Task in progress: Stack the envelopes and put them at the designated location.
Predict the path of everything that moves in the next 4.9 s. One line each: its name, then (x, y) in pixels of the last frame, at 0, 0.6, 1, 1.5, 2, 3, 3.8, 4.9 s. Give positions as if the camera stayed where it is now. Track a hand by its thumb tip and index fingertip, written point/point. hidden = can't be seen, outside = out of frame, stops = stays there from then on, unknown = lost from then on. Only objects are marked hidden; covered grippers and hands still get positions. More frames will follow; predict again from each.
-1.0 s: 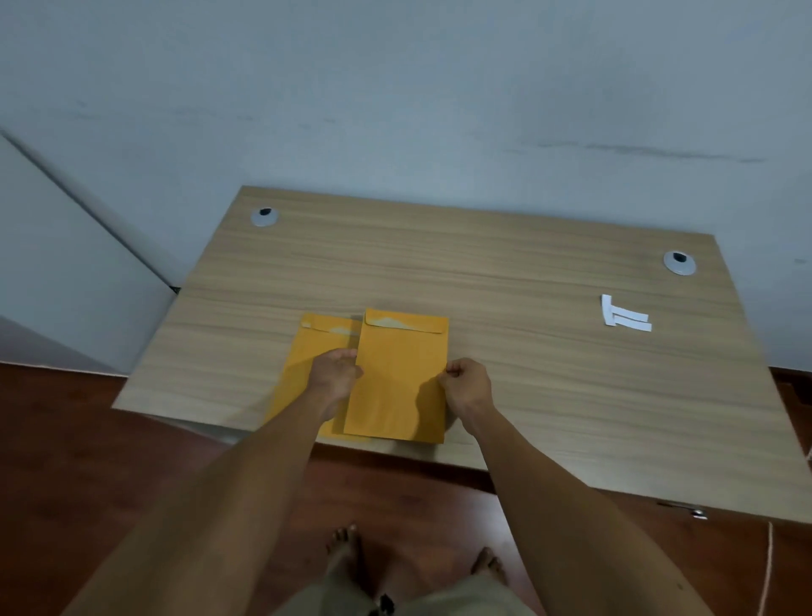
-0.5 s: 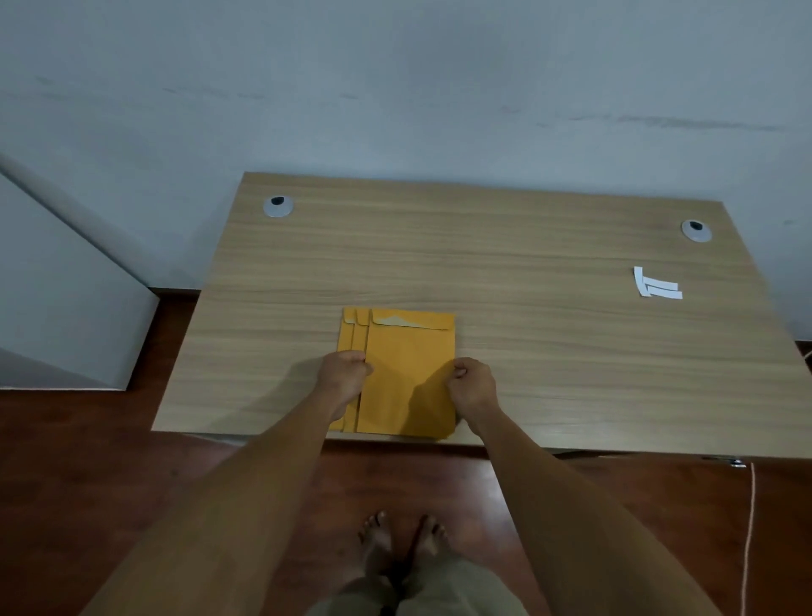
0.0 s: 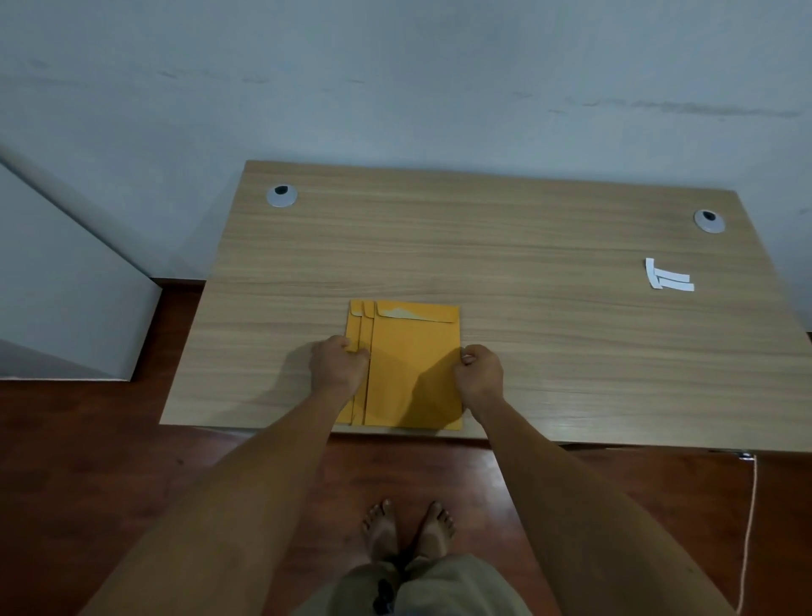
yellow envelope: (414, 365) (407, 359) (424, 297) (429, 281) (453, 263) outside outside outside
left hand: (367, 347)/(350, 342) (381, 346)/(379, 338) (394, 288)/(395, 281) (393, 289)/(392, 286) (418, 269)/(419, 267) outside outside outside
right hand: (470, 369)/(462, 365) (444, 367)/(449, 343) (460, 301)/(467, 292) (468, 291)/(467, 285) (494, 273)/(495, 273) outside outside outside

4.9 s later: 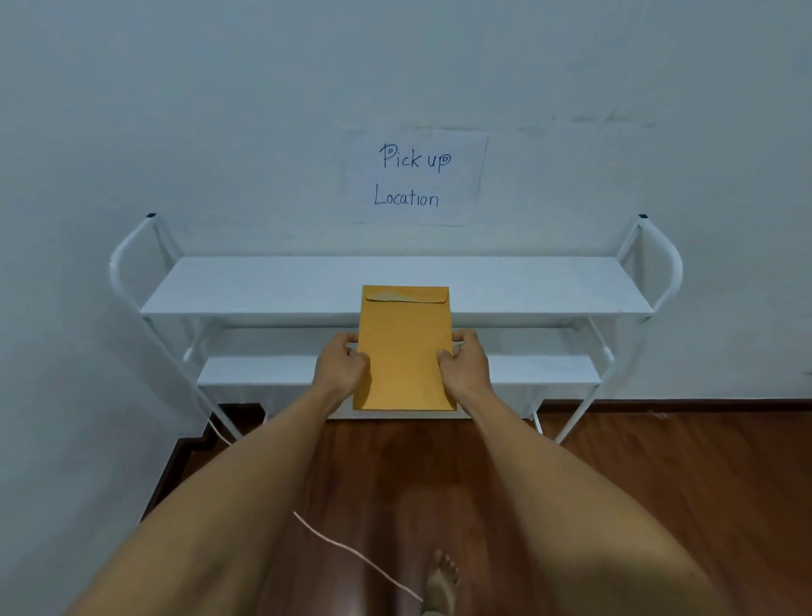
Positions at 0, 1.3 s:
yellow envelope: (405, 348) (411, 282)
left hand: (362, 353)/(364, 341) (378, 275)/(371, 271)
right hand: (444, 347)/(449, 338) (443, 281)/(446, 275)

